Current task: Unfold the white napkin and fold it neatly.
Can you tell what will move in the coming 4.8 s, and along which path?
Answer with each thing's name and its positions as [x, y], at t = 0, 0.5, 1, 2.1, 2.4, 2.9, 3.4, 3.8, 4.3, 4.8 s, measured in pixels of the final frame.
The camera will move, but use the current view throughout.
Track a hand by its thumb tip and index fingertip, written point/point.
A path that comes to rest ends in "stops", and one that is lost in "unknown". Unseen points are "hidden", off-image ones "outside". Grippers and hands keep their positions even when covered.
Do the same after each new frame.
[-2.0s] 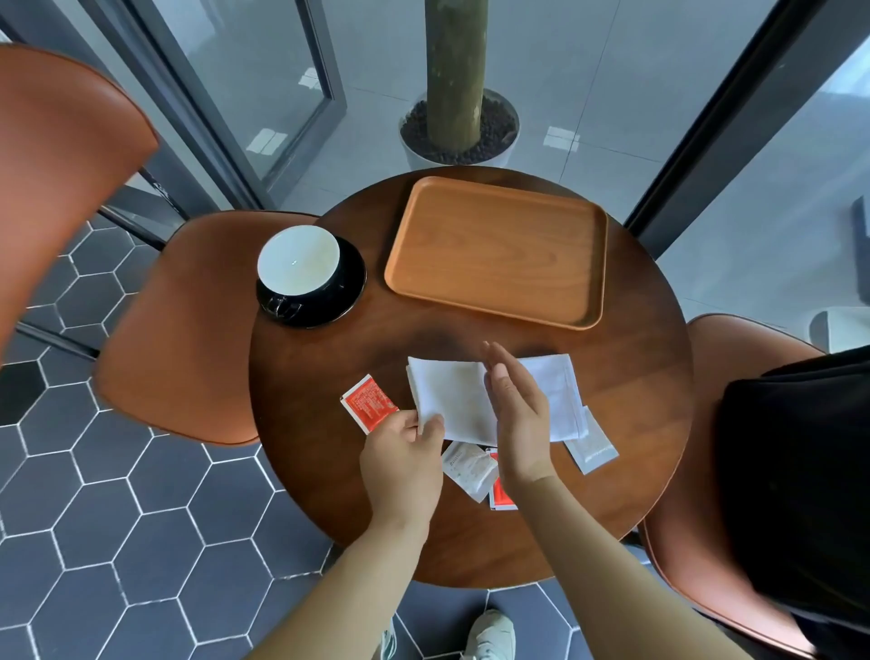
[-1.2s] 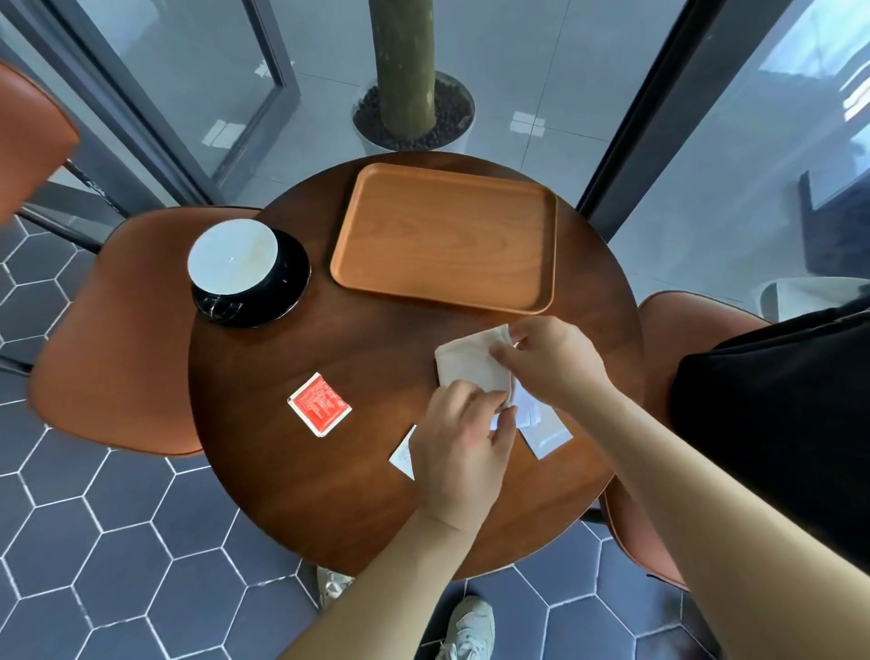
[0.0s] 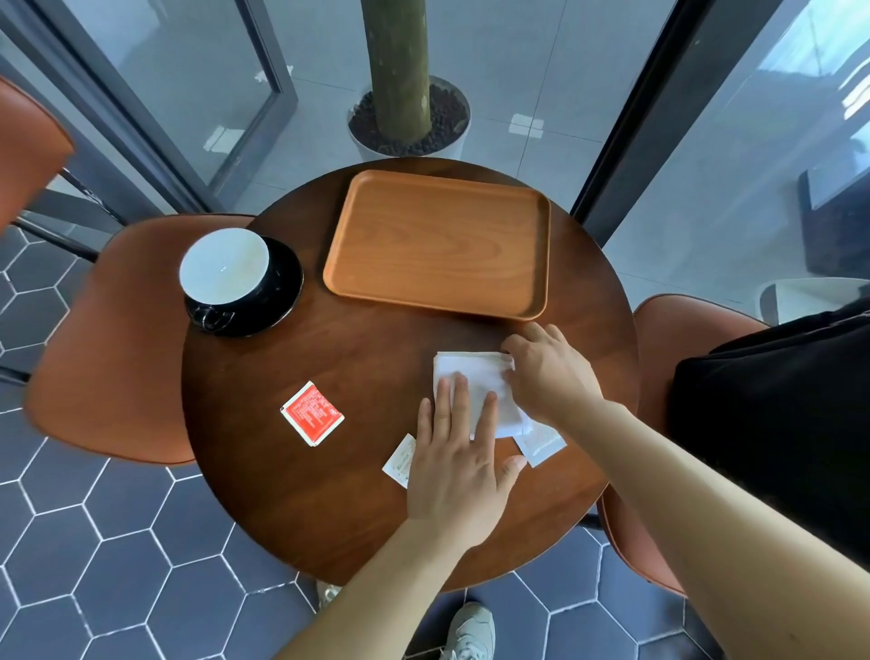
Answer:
white napkin: [478, 388] [481, 392] [467, 348] [392, 310] [386, 278] [395, 250] [394, 251] [391, 237] [390, 212] [390, 207]
left hand: [519, 451]/[489, 391] [512, 457]/[496, 418] [481, 377]/[461, 367] [380, 348]/[370, 315] [370, 313]/[362, 278] [380, 283]/[377, 254] [382, 289]/[384, 279] [375, 271]/[379, 264] [373, 247]/[377, 237] [370, 251]/[375, 233]
right hand: [509, 365]/[508, 353] [517, 368]/[510, 360] [512, 357]/[513, 350] [425, 332]/[428, 312] [412, 303]/[415, 283] [416, 261]/[417, 253] [424, 281]/[420, 274] [427, 271]/[422, 266] [420, 246]/[415, 242] [415, 243]/[412, 236]

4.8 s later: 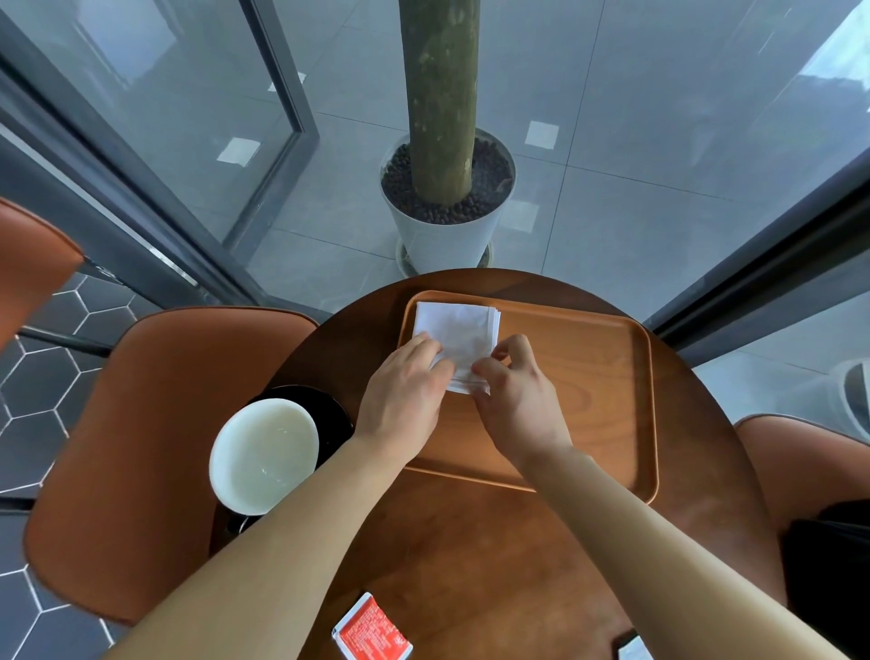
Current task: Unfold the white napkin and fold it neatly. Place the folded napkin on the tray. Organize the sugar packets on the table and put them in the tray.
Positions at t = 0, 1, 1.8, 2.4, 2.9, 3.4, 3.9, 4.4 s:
red sugar packet: [371, 633] [371, 633] [371, 633] outside outside outside outside outside
brown and white sugar packet: [635, 650] [635, 650] [635, 650] outside [552, 638] [553, 653] [553, 653] [566, 655]
left hand: [433, 401]/[439, 378] [431, 418]/[438, 372] [376, 632]/[370, 557] outside/[465, 657] outside/[463, 627] outside/[449, 593] outside/[458, 621] outside
right hand: [488, 392]/[484, 384] [487, 402]/[480, 374] [536, 629]/[537, 574] outside outside outside/[526, 659] outside/[554, 634] outside

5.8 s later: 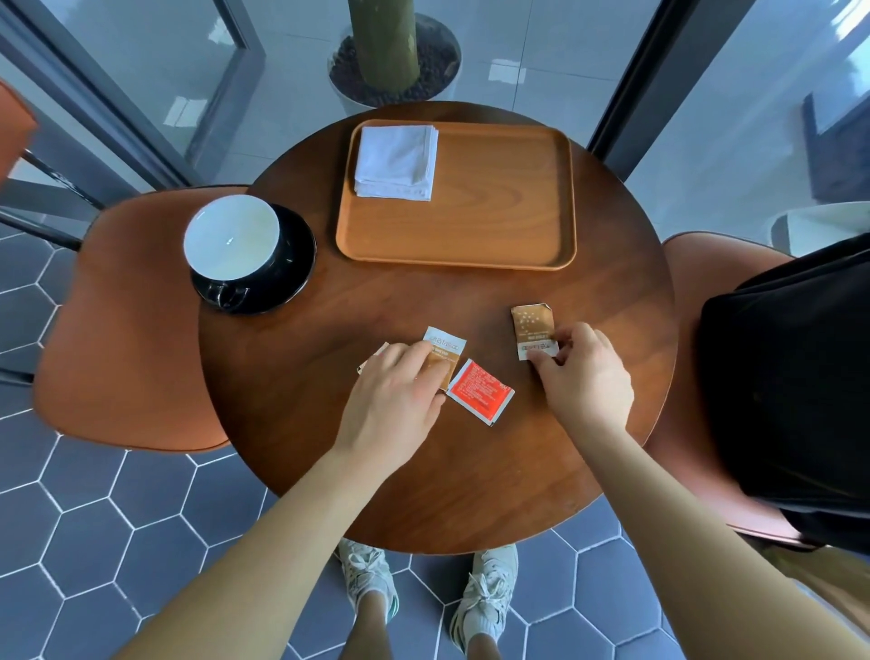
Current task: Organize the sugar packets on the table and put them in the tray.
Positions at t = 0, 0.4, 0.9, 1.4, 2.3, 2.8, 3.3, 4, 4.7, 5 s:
brown and white sugar packet: [440, 354] [442, 346] [442, 346] [445, 339] [439, 341] [447, 344] [457, 342] hidden hidden hidden
brown and white sugar packet: [534, 331] [522, 335] [513, 310] [513, 311] [444, 339] [450, 342] [461, 339] [457, 327] [424, 305] [409, 294]
left hand: [438, 395]/[438, 362] [443, 377]/[434, 351] [440, 378]/[430, 350] [442, 368]/[438, 333] [413, 330]/[408, 312] [442, 326]/[440, 320] [447, 327]/[435, 309] [458, 321]/[448, 317] [408, 322]/[405, 291] [387, 312]/[388, 285]
right hand: [536, 346]/[558, 338] [525, 324]/[542, 304] [523, 312]/[551, 292] [506, 323]/[531, 294] [448, 343]/[462, 316] [450, 344]/[461, 309] [459, 348]/[467, 319] [460, 332]/[468, 303] [438, 302]/[435, 304] [420, 293]/[420, 294]

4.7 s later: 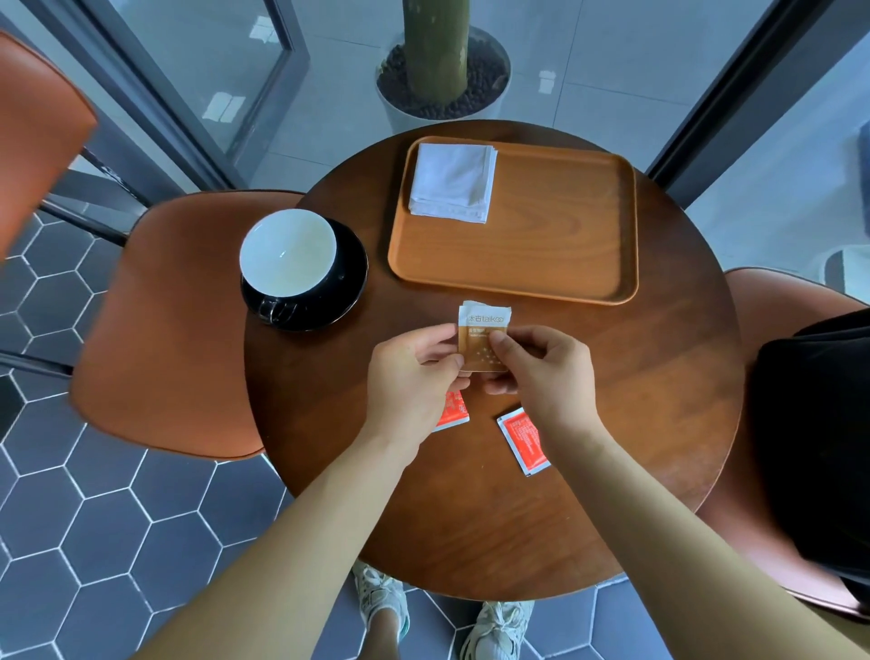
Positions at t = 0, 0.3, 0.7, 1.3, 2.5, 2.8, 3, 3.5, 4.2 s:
red sugar packet: [451, 410] [451, 410] [451, 410] [451, 410] [451, 410] [451, 410] [451, 410] [451, 410] [451, 385]
red sugar packet: [525, 440] [525, 440] [525, 440] [525, 440] [525, 440] [525, 440] [525, 440] [525, 440] [552, 423]
brown and white sugar packet: [483, 336] [468, 323] [446, 312] [438, 259] [417, 253] stops
left hand: [463, 352]/[462, 320] [442, 341]/[444, 312] [429, 329]/[428, 300] [416, 345]/[413, 318] [415, 353]/[412, 325] [415, 351]/[412, 325] [414, 351]/[411, 324] [427, 352]/[420, 323] [462, 388]/[453, 369]
right hand: [497, 334]/[492, 335] [478, 322]/[476, 323] [451, 315]/[452, 303] [441, 255]/[447, 258] [432, 249]/[445, 233] [420, 250]/[435, 242] [429, 253]/[431, 247] [490, 334]/[488, 326] [544, 416]/[557, 399]

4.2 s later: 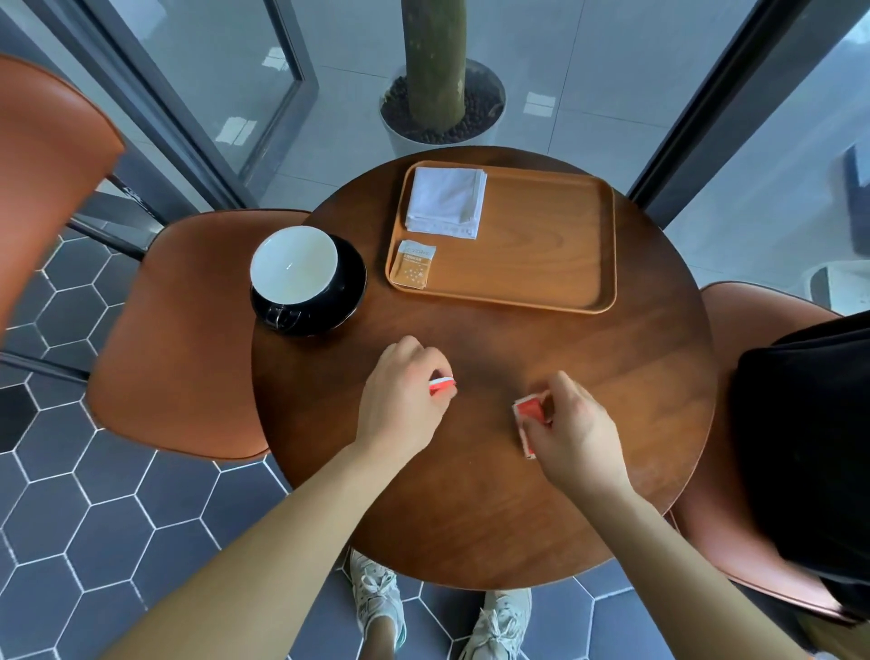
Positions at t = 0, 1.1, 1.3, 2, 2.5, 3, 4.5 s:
red sugar packet: [440, 385] [446, 391] [454, 386] [467, 371] hidden hidden hidden
red sugar packet: [533, 420] [533, 413] [536, 410] [474, 393] [469, 391] [473, 384] [452, 263]
left hand: [452, 390]/[443, 372] [433, 404]/[439, 370] [445, 410]/[462, 377] [453, 411]/[445, 377] [433, 390]/[426, 363] [462, 385]/[456, 362] [428, 345]/[406, 297]
right hand: [527, 415]/[539, 399] [520, 429]/[543, 381] [543, 428]/[534, 372] [491, 389]/[504, 384] [481, 387]/[492, 364] [477, 383]/[479, 348] [457, 257]/[462, 260]

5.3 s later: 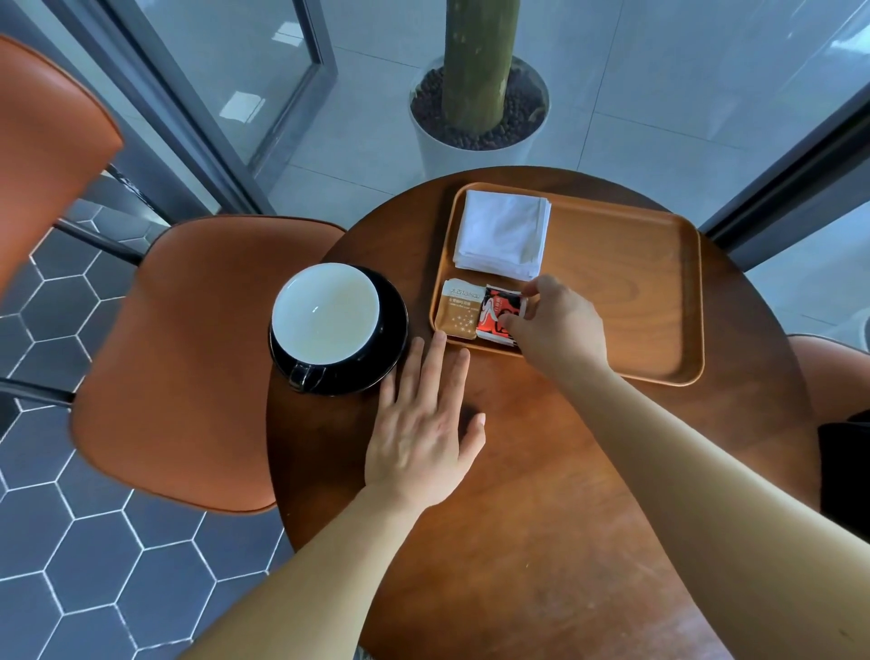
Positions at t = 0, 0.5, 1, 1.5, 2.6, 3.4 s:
right hand: [506, 311]/[526, 292] [475, 306]/[482, 273] [448, 301]/[468, 273] [453, 295]/[468, 270] [483, 310]/[493, 280] [507, 304]/[513, 275]

